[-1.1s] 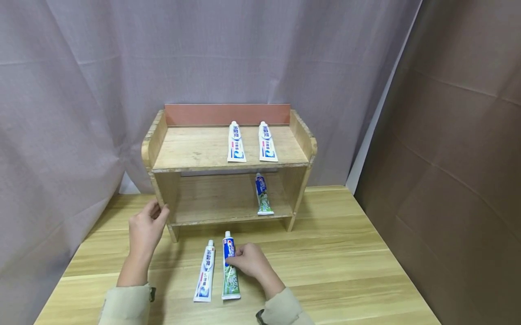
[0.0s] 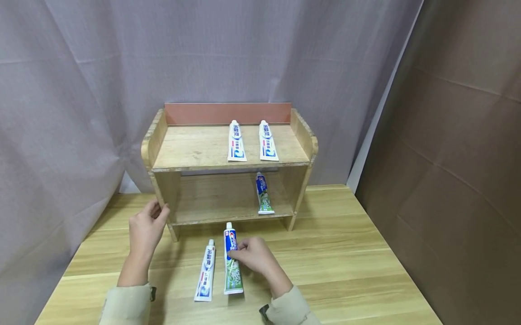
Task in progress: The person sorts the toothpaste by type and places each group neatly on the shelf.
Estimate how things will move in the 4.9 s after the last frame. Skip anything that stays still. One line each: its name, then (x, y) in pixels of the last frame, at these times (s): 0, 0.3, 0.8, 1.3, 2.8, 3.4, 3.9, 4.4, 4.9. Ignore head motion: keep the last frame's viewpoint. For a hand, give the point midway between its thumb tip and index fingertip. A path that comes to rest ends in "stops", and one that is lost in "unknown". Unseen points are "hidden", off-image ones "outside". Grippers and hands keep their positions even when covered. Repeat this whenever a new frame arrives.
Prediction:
blue and green toothpaste tube: (232, 259) (233, 256) (234, 252) (234, 247) (231, 211) (233, 203) (234, 199) stops
right hand: (241, 254) (241, 251) (242, 247) (243, 242) (243, 208) (243, 198) (244, 194) stops

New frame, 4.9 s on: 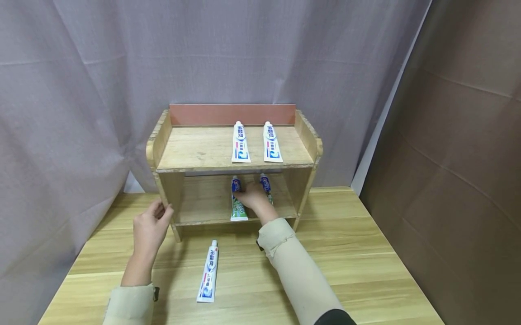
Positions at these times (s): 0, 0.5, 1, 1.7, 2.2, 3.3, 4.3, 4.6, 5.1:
right hand: (248, 195) (250, 197) (250, 199) (249, 200) (250, 203) (242, 225) (221, 263) (222, 266) (220, 270)

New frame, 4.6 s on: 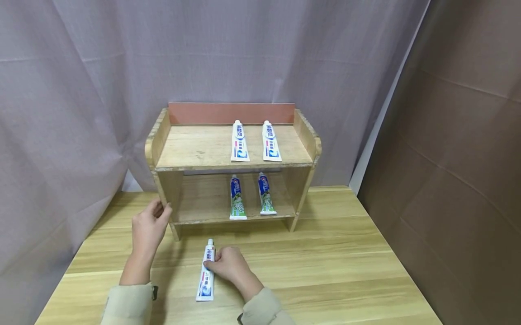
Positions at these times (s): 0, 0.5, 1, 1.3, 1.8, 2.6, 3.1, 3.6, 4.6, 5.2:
white toothpaste tube: (208, 271) (207, 271) (210, 271) (210, 272) (213, 272) (216, 264) (216, 257) (216, 242) (215, 213) (205, 176)
right hand: (220, 264) (219, 269) (220, 269) (221, 270) (222, 269) (224, 261) (225, 253) (224, 239) (223, 210) (215, 174)

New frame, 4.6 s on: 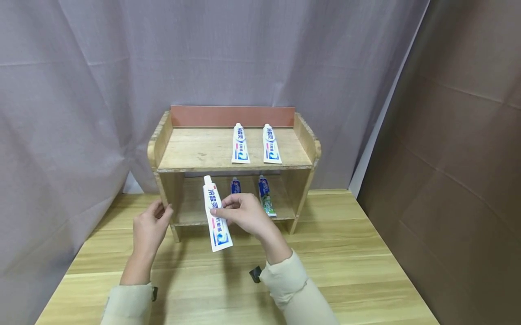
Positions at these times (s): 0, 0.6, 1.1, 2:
white toothpaste tube: (216, 214) (206, 177) (197, 147) (201, 144)
right hand: (224, 211) (216, 175) (206, 146) (212, 141)

